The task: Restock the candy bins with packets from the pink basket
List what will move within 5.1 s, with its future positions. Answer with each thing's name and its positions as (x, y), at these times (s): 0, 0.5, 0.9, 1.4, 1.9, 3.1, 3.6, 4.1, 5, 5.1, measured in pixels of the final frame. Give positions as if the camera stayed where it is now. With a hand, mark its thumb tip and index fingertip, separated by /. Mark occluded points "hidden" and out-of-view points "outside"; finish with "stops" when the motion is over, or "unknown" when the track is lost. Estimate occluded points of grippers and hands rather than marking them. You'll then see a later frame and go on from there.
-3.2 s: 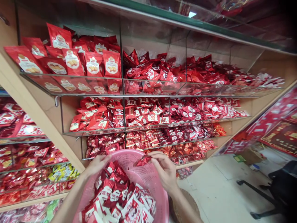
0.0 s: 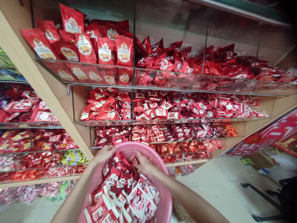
small red and gold candy packet: hidden hidden hidden hidden (159, 136) (144, 166) (147, 173) stops

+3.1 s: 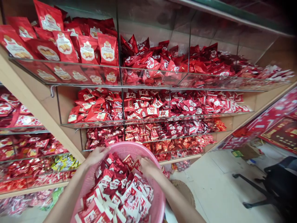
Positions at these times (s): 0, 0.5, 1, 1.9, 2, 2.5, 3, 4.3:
small red and gold candy packet: (138, 166) (141, 172) stops
small red and gold candy packet: hidden hidden hidden hidden hidden hidden (146, 144) (139, 156)
right hand: (140, 171)/(136, 160) (144, 153)/(139, 147) (140, 155)/(137, 155) (151, 134)/(153, 130) (151, 134)/(153, 129) (152, 136)/(154, 133) (149, 151)/(147, 138) (138, 164)/(138, 146)

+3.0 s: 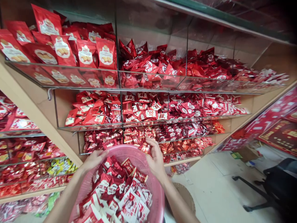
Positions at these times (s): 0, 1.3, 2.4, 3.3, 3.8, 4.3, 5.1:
small red and gold candy packet: (145, 147) (137, 159) (129, 168) (129, 167) hidden hidden hidden
small red and gold candy packet: hidden hidden hidden (148, 135) (131, 161) (128, 162) (129, 162)
right hand: (148, 155)/(146, 142) (136, 168)/(137, 149) (140, 138)/(139, 139) (153, 140)/(153, 143) (136, 162)/(140, 165) (130, 163)/(134, 165) (134, 141)/(138, 140)

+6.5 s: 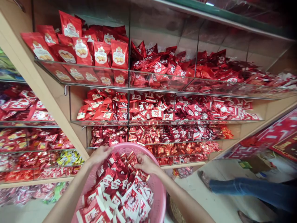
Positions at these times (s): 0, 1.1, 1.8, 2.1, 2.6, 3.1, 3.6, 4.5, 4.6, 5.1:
small red and gold candy packet: hidden hidden hidden (155, 134) (142, 150) (143, 159) (140, 162) hidden hidden hidden
right hand: (134, 167)/(135, 161) (140, 148)/(139, 150) (155, 137)/(153, 131) (152, 137)/(153, 134) (142, 156)/(146, 144) (142, 162)/(143, 155) (141, 163)/(142, 157) (139, 166)/(138, 161) (134, 165)/(132, 161) (127, 159)/(129, 149)

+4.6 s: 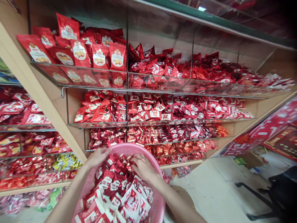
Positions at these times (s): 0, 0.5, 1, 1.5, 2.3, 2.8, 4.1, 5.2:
small red and gold candy packet: hidden hidden hidden (134, 132) (137, 152) (137, 163) hidden hidden
right hand: (134, 166)/(131, 163) (127, 160)/(128, 151) (128, 152)/(126, 152) (134, 132)/(134, 135) (139, 142)/(139, 144) (137, 163)/(137, 166) unknown

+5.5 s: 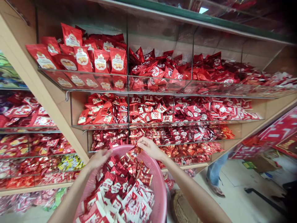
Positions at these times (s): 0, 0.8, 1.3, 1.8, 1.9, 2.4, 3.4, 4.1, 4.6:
small red and gold candy packet: (134, 152) (128, 158) hidden hidden hidden hidden hidden hidden hidden
small red and gold candy packet: hidden hidden hidden hidden hidden hidden (142, 146) (128, 156) (124, 158)
right hand: (138, 144)/(138, 146) (129, 153)/(126, 151) (127, 164)/(127, 157) (133, 149)/(133, 147) (144, 140)/(142, 137) (148, 138)/(149, 133) (146, 143)/(142, 144) (129, 155)/(130, 159) (124, 159)/(126, 156)

